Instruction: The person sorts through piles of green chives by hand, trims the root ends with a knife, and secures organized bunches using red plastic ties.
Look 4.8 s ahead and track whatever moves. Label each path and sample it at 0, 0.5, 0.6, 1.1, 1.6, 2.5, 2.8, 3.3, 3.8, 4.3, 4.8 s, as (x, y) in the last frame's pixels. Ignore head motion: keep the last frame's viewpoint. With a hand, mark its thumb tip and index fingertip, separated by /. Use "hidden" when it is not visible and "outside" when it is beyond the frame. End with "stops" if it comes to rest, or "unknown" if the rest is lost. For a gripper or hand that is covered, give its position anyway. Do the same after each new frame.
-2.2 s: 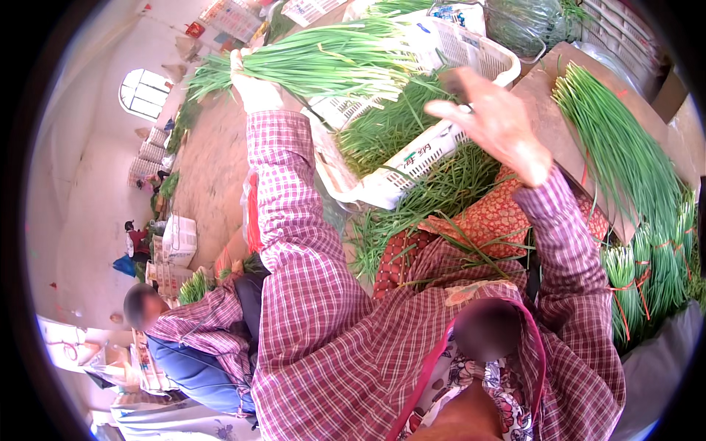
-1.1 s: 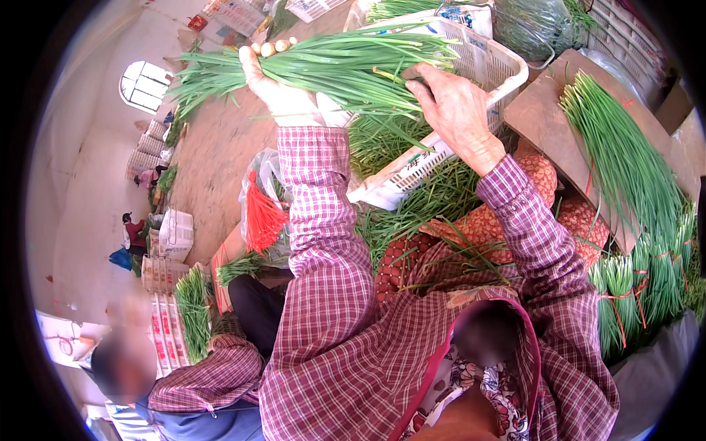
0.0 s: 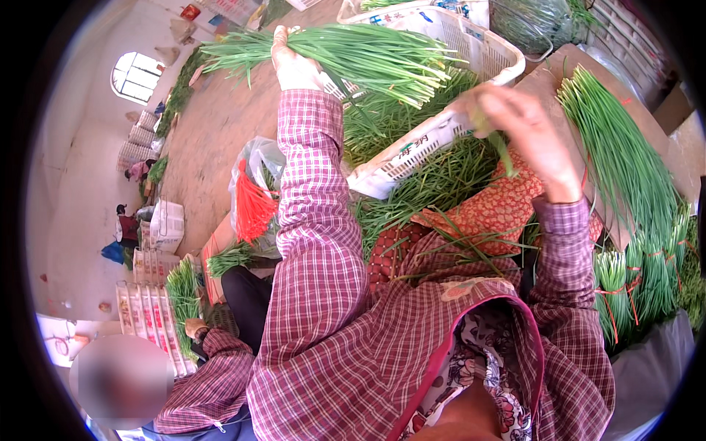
bunch of green chives: (336, 56) (353, 45) (357, 44) (356, 45) (356, 44) (368, 36) (370, 36) (314, 68) (322, 94) (310, 90) (323, 87)
left hand: (280, 28)/(295, 30) (288, 20)/(301, 21) (295, 17)/(305, 20) (294, 18)/(305, 19) (283, 19)/(298, 20) (295, 14)/(306, 13) (290, 14)/(303, 12) (236, 46)/(243, 60) (239, 46)/(246, 61) (242, 64)/(248, 81) (242, 59)/(251, 69)
right hand: (483, 97)/(461, 99) (430, 87)/(430, 69) (428, 81)/(430, 64) (451, 73)/(445, 70) (433, 130)/(426, 115) (419, 84)/(406, 85) (424, 82)/(419, 94) (477, 156)/(480, 116) (419, 133)/(412, 98) (474, 175)/(478, 145) (395, 113)/(399, 102)

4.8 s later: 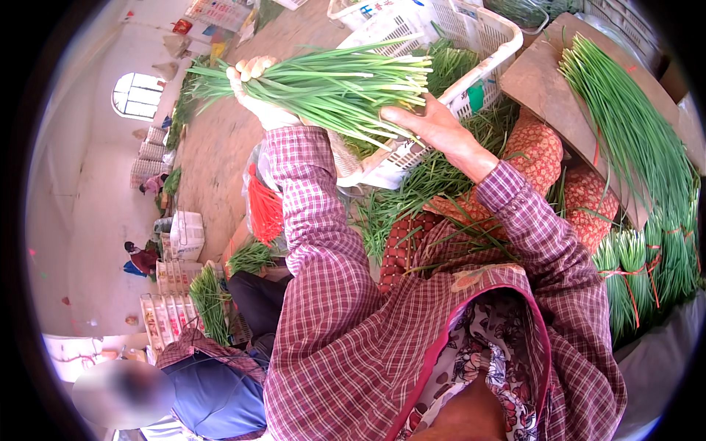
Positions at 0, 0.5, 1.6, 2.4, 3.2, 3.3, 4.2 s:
bunch of green chives: (314, 88) (309, 83) (315, 77) (309, 74) (329, 74) (320, 79) (512, 153)
left hand: (229, 73)/(239, 81) (220, 78)/(232, 86) (224, 79)/(235, 87) (234, 87)/(243, 91) (244, 74)/(259, 76) (241, 79)/(255, 82) (558, 218)/(568, 211)
right hand: (386, 106)/(392, 93) (438, 122)/(439, 117) (452, 106)/(458, 105) (482, 108)/(487, 105) (399, 107)/(395, 121) (433, 112)/(427, 126) (548, 156)/(505, 177)

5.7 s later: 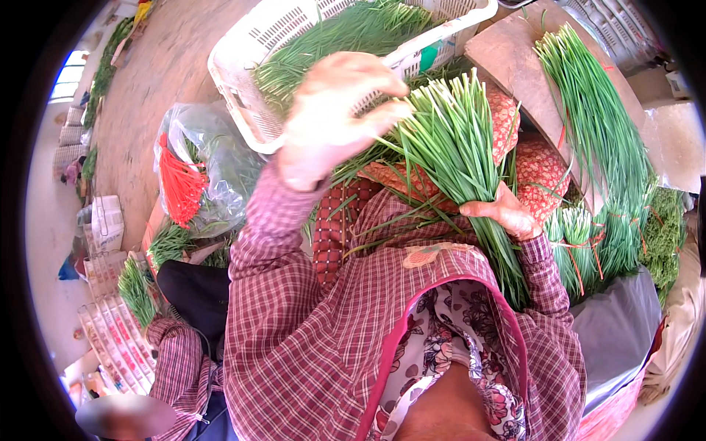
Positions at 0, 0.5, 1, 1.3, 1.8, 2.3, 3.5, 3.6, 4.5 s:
bunch of green chives: (469, 171) (469, 176) (470, 179) (467, 176) (473, 172) (479, 176) (488, 167) (476, 149) (479, 131)
left hand: (405, 112)/(399, 88) (373, 86)/(366, 84) (444, 121)/(431, 98) (382, 75)/(378, 71) (413, 122)/(409, 107) (396, 131)/(384, 122) (349, 148)/(332, 106) (376, 161)/(367, 111) (329, 167)/(364, 141)
right hand: (463, 211)/(455, 178) (465, 219)/(460, 188) (463, 218)/(462, 182) (465, 220)/(464, 184) (466, 219)/(463, 188) (470, 214)/(466, 186) (474, 204)/(469, 173) (465, 192)/(460, 159) (461, 165)/(463, 134)

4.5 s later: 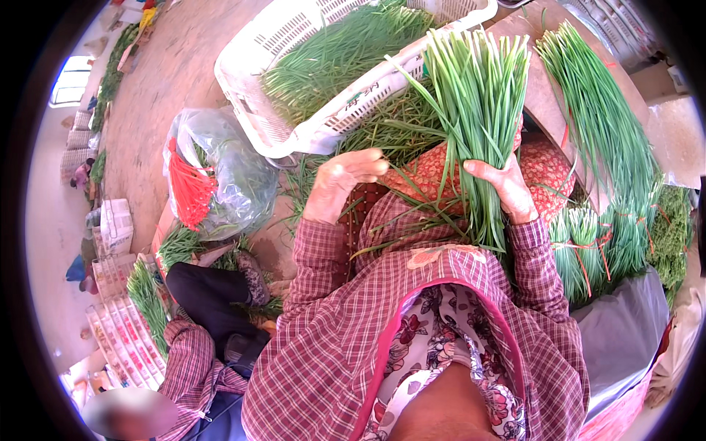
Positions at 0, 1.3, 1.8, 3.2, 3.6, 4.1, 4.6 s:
bunch of green chives: (481, 132) (434, 178) (436, 178) (450, 173) (453, 167) (453, 167) (448, 190)
left hand: (333, 171)/(369, 145) (354, 106)/(411, 81) (356, 120)/(407, 81) (418, 112)/(423, 86) (426, 109)/(426, 85) (426, 103)/(425, 86) (394, 95)/(397, 91)
right hand: (464, 167)/(466, 136) outside (440, 137)/(447, 128) (420, 118)/(429, 61) (446, 83)/(440, 75) (448, 80)/(439, 76) (631, 72)/(622, 63)

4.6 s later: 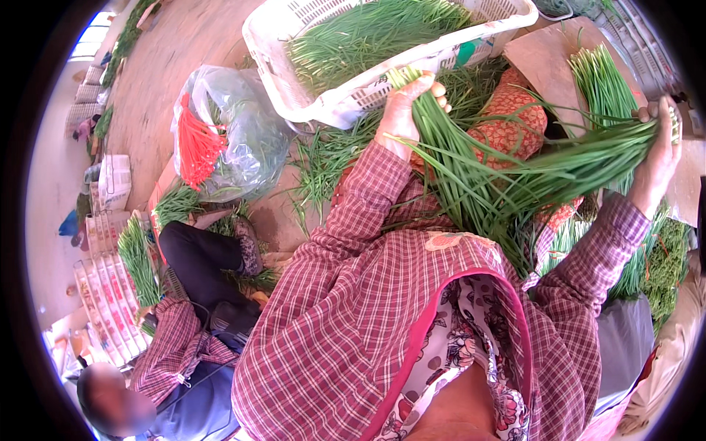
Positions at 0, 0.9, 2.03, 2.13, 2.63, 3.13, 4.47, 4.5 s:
bunch of green chives: (469, 176) (437, 158) (305, 84) (286, 81) (297, 81) (266, 75) (435, 110) (435, 107)
left hand: (427, 78)/(430, 75) (394, 62)/(400, 58) (148, 36)/(163, 41) (135, 52)/(153, 54) (122, 90)/(139, 75) (191, 32)/(197, 36) (372, 1)/outside (378, 5)/outside
right hand: (653, 99)/(646, 89) (428, 149)/(430, 128) unknown

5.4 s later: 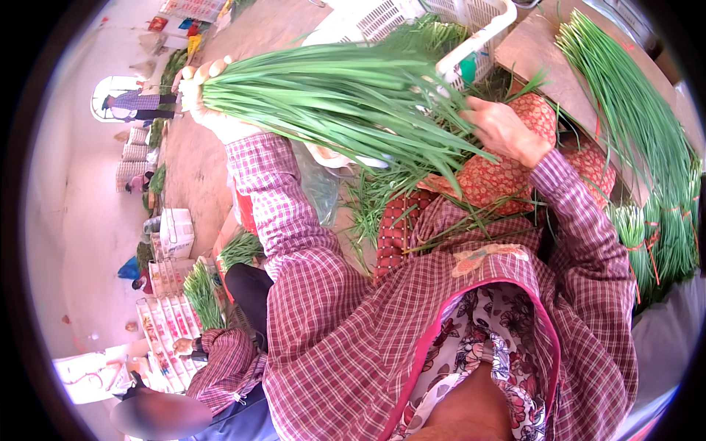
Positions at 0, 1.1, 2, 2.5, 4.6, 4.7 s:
bunch of green chives: (331, 97) (492, 149) (493, 148) (492, 146) (623, 142) (600, 145)
left hand: (192, 84)/(190, 75) (558, 242)/(556, 237) stops
right hand: (474, 126)/(461, 112) (558, 127)/(558, 129) (523, 80)/(528, 79) (530, 113)/(530, 106) (643, 149)/outside (621, 120)/(556, 6)

